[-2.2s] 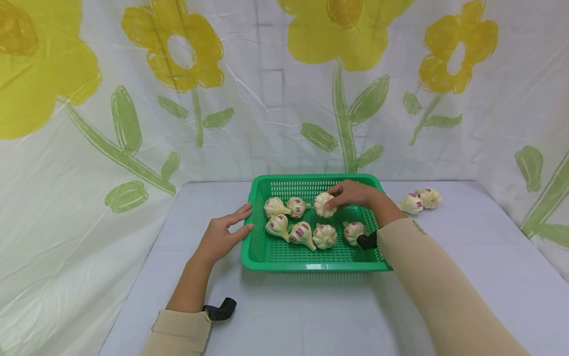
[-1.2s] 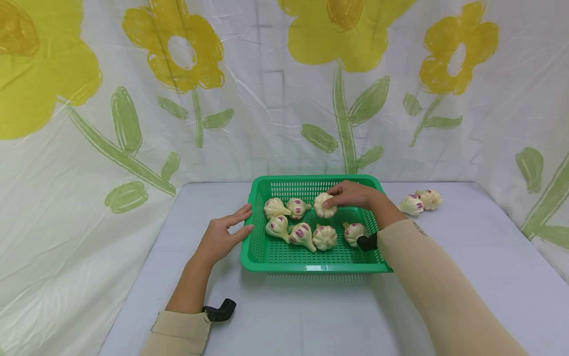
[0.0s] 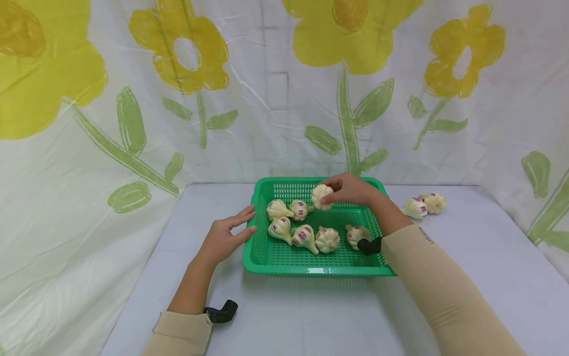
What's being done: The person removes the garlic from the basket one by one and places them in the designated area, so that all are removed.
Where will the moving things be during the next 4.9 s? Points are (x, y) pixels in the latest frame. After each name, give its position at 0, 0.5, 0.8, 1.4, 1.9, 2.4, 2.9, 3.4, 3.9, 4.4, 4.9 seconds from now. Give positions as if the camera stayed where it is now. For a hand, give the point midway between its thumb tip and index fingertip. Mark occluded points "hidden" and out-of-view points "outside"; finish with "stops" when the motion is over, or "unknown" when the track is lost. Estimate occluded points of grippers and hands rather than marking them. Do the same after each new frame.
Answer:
white garlic bulb: (323, 197) (319, 185) (324, 175) (346, 155) (394, 139) (446, 151) (468, 183) (469, 202) (466, 205) (462, 210) (462, 209)
right hand: (315, 194) (312, 184) (316, 172) (340, 153) (390, 136) (442, 147) (465, 177) (467, 198) unknown

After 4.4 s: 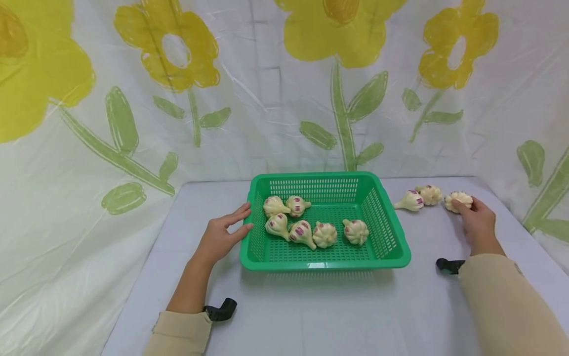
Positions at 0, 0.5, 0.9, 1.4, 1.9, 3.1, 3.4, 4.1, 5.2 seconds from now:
right hand: (458, 196) (457, 196) (458, 196) (458, 196) (458, 196) (465, 185) (455, 177) (406, 173) (301, 186)

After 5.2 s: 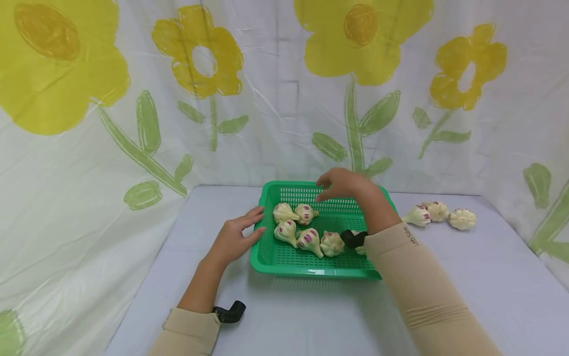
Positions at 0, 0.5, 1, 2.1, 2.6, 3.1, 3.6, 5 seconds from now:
right hand: (312, 193) (298, 199) (296, 203) (299, 216) (299, 217) (299, 218) (299, 218) (299, 209)

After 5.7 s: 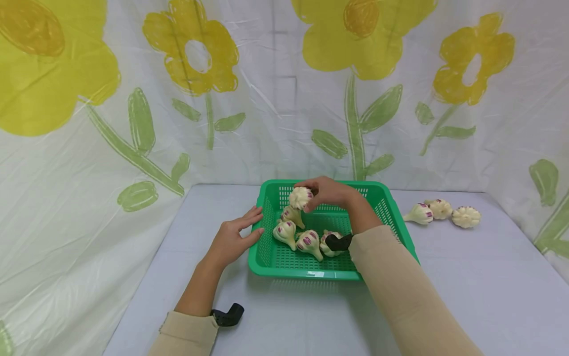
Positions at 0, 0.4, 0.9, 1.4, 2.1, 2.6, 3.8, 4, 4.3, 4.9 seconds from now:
purple-streaked garlic bulb: (301, 198) (300, 192) (303, 183) (318, 176) (369, 163) (414, 168) (480, 213) (483, 216) (487, 224) (483, 233)
right hand: (295, 198) (294, 193) (297, 184) (312, 177) (362, 162) (408, 167) (475, 208) (478, 211) (480, 220) (477, 231)

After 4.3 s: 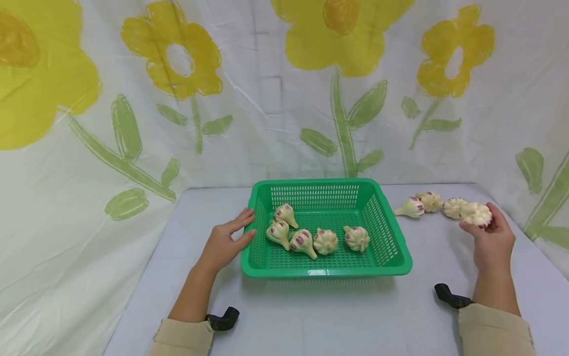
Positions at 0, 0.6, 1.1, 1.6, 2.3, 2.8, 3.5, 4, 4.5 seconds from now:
purple-streaked garlic bulb: (476, 215) (473, 224) stops
right hand: (469, 211) (468, 222) (466, 223) (467, 223) (470, 223) stops

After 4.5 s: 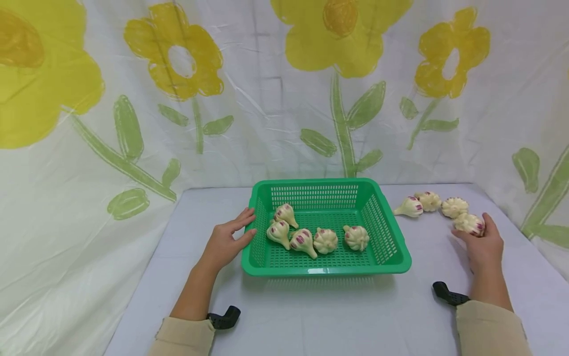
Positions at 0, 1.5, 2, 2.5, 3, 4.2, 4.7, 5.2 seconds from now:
white garlic bulb: (357, 237) (357, 237) (357, 237) (357, 237) (357, 237) (334, 224) (328, 218) (325, 215)
right hand: (468, 219) (428, 189) (385, 190) (355, 200) (344, 222) (320, 216) (317, 209) (319, 214)

